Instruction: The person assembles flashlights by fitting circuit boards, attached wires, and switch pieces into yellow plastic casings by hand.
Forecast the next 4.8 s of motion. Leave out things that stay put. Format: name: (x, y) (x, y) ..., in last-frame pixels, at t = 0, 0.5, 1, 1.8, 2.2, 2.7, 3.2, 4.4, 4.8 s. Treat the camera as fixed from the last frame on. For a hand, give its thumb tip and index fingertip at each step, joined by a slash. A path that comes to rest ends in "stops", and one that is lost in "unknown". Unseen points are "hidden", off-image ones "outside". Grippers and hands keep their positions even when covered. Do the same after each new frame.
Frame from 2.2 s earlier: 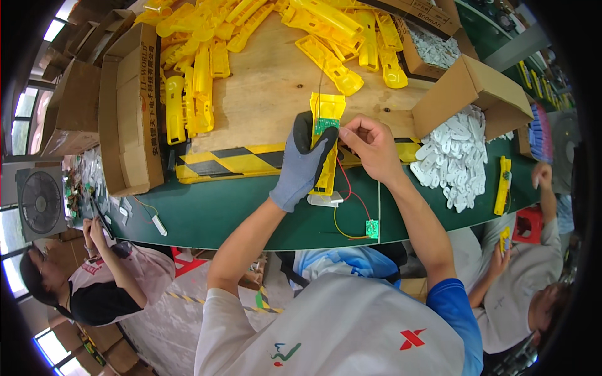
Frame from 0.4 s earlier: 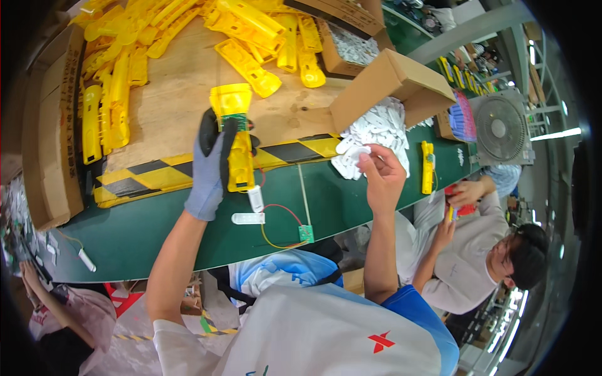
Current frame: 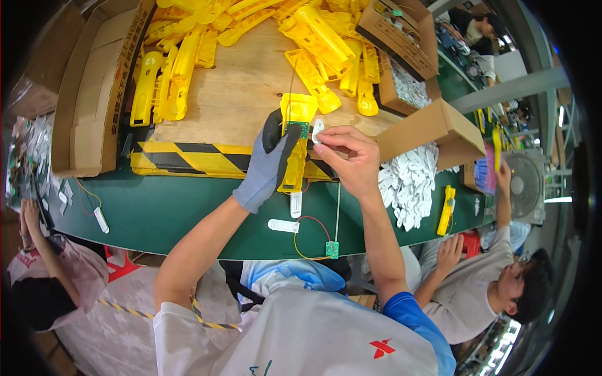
yellow flashlight casing: (296, 143) (300, 139) (311, 130) (302, 136) (297, 139) (295, 145) (292, 145) (284, 145) (291, 144)
green circuit board with wires: (298, 130) (303, 131) (311, 133) (305, 138) (298, 137) (302, 140) (301, 141) (293, 133) (300, 133)
white plastic switch piece: (318, 131) (318, 134) (329, 135) (314, 139) (310, 137) (308, 140) (307, 140) (303, 133) (307, 134)
left hand: (298, 128)/(298, 116) (302, 137)/(294, 113) (311, 139)/(301, 113) (301, 147)/(299, 116) (300, 145)/(294, 124) (295, 144)/(294, 131) (296, 147)/(297, 135) (284, 139)/(285, 127) (295, 140)/(294, 126)
right hand: (321, 148)/(321, 137) (316, 147)/(322, 129) (320, 150)/(325, 124) (309, 157)/(312, 129) (310, 153)/(312, 128) (310, 151)/(309, 132) (307, 155)/(307, 137) (306, 149)/(303, 130) (312, 146)/(310, 128)

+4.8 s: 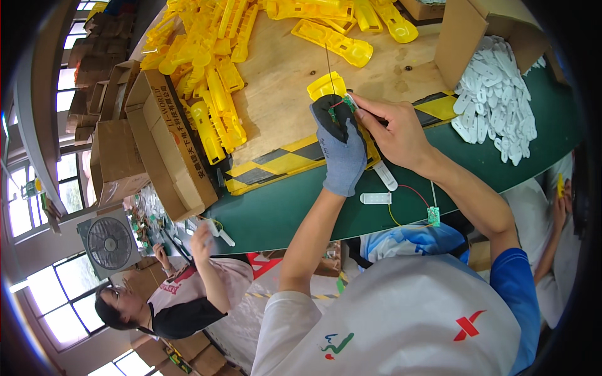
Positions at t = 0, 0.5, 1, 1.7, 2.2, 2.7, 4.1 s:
yellow flashlight casing: (343, 118) (345, 118) (330, 121) (341, 131) (342, 130) (375, 149) (552, 121)
green circuit board with wires: (346, 103) (349, 107) (330, 116) (346, 126) (337, 124) (370, 145) (552, 109)
white plastic switch piece: (352, 101) (353, 105) (339, 111) (347, 113) (344, 115) hidden hidden
green circuit board with wires: (434, 215) (434, 215) (434, 215) (434, 215) (434, 215) (434, 215) (448, 216)
left hand: (347, 112)/(336, 100) (351, 118)/(341, 105) (335, 117)/(301, 97) (356, 142)/(324, 104) (339, 142)/(312, 101) (315, 163)/(276, 108) (353, 229)/(344, 222)
right hand: (362, 110)/(352, 93) (364, 117)/(351, 97) (355, 126)/(340, 101) (359, 121)/(357, 110) (355, 151)/(358, 109) (399, 176)/(407, 131) (440, 223)/(442, 200)

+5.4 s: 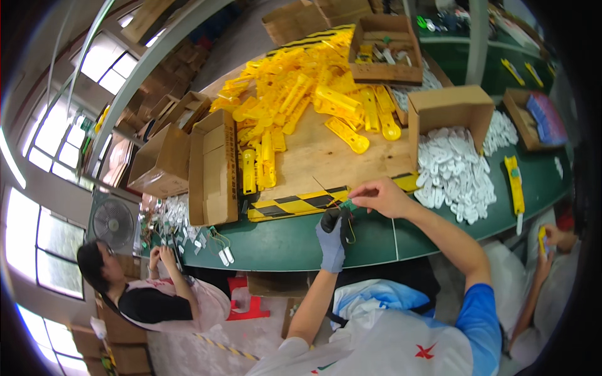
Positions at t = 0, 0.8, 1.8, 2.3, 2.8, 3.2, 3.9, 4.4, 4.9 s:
green circuit board with wires: (346, 205) (358, 191) (362, 171) (361, 172) (362, 173) (362, 174) (357, 177) (352, 183) (349, 183)
yellow flashlight casing: (347, 134) (347, 134) (351, 180) (359, 184) (360, 185) (359, 186) (356, 189) (354, 193) (350, 193)
left hand: (343, 212)/(345, 216) (325, 160)/(329, 151) (357, 193)/(351, 172) (349, 179)/(361, 174) (352, 182)/(360, 174) (351, 181)/(361, 175) (351, 181)/(356, 185) (355, 184)/(354, 183) (344, 183)/(353, 185)
right hand: (355, 202)/(350, 196) (364, 195)/(360, 193) (369, 175)/(368, 176) (370, 174)/(368, 174) (371, 174)/(370, 174) (370, 174)/(369, 174) (364, 178)/(367, 183) (368, 179)/(370, 181) (437, 155)/(440, 147)

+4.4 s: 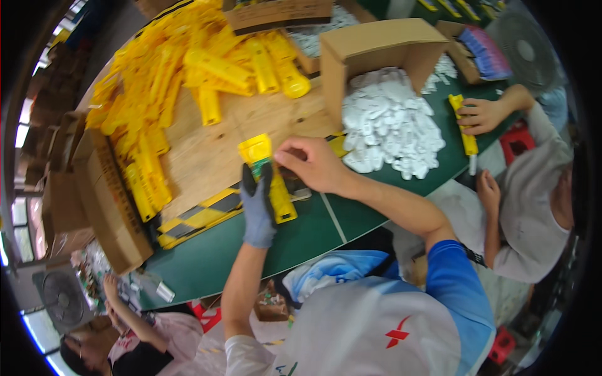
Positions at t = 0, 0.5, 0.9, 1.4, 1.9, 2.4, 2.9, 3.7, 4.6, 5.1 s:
green circuit board with wires: (262, 168) (259, 169) (271, 186) (238, 164) (253, 158) (253, 157) (246, 164) (254, 160) (398, 116) (454, 105)
yellow flashlight casing: (268, 179) (263, 182) (257, 179) (236, 171) (251, 166) (252, 165) (245, 172) (250, 169) (479, 99) (456, 114)
white plastic switch piece: hidden hidden (297, 166) (265, 154) (272, 156) (260, 152) (257, 155) (255, 158) hidden hidden
green circuit board with wires: hidden hidden hidden (142, 283) (142, 283) (142, 283) (142, 283) (142, 283) (154, 282) (276, 229)
green circuit board with wires: hidden hidden hidden (137, 285) (137, 285) (137, 285) (137, 285) (137, 285) (148, 284) (221, 256)
left hand: (266, 166)/(264, 163) (251, 170)/(263, 167) (257, 185)/(247, 163) (232, 167)/(228, 153) (245, 162)/(243, 150) (248, 162)/(240, 149) (246, 168)/(225, 151) (254, 171)/(245, 157) (184, 282)/(164, 285) (331, 232)/(316, 210)
right hand: (281, 159)/(284, 160) (372, 106)/(376, 97) (308, 160)/(306, 155) (260, 159)/(262, 154) (268, 166)/(269, 160) (264, 166)/(252, 143) (262, 169)/(252, 147) (263, 170)/(251, 155) (471, 107)/(485, 94) (451, 117)/(455, 109)

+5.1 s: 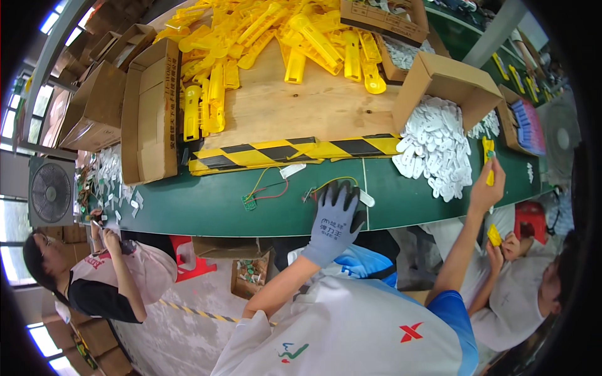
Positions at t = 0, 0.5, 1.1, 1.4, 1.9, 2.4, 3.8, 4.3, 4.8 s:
green circuit board with wires: (315, 195) (329, 194) (317, 177) (329, 186) (314, 224) (286, 176) (322, 173) (327, 163) (331, 163)
left hand: (359, 217)/(355, 192) (320, 206)/(314, 184) (315, 188)/(304, 186) (327, 197)/(319, 169) (318, 215)/(330, 178) (285, 156)/(308, 162) (320, 151)/(324, 137) (327, 168)/(335, 142) (316, 152)/(317, 139)
right hand: (485, 162)/(490, 157) (351, 208)/(354, 191) (351, 219)/(344, 203) (384, 207)/(374, 196) (367, 169)/(355, 173) (353, 164)/(361, 180) (334, 188)/(331, 184) (336, 171)/(335, 155) (340, 168)/(346, 159)

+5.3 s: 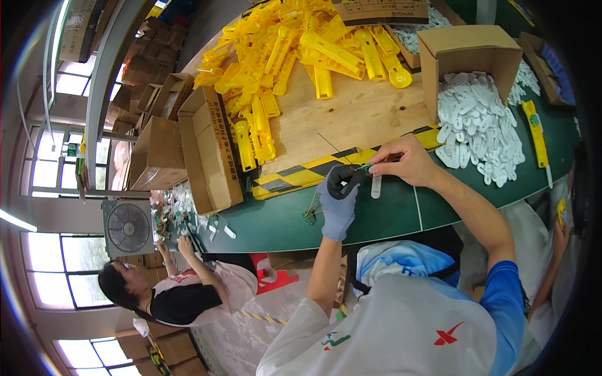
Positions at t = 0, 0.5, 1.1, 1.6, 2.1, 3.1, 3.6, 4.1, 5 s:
green circuit board with wires: (363, 167) (369, 152) (370, 165) (377, 140) (374, 137) (375, 141) (367, 142) (368, 144) (367, 148)
yellow flashlight casing: (323, 81) (323, 81) (320, 68) (317, 56) (365, 151) (375, 156) (370, 155) (374, 158) (369, 161)
left hand: (359, 179)/(354, 174) (355, 157)/(356, 150) (352, 50)/(312, 31) (328, 76)/(292, 47) (351, 141)/(363, 130) (367, 145)/(375, 143) (360, 146)/(367, 142) (360, 148)/(368, 145) (367, 147)/(369, 147)
right hand: (375, 171)/(372, 164) (381, 156)/(380, 151) (379, 167)/(377, 162) (387, 142)/(385, 137) (381, 139)/(378, 138) (381, 142)/(381, 139) (377, 147)/(379, 148) (378, 148)/(381, 149) (450, 159)/(456, 155)

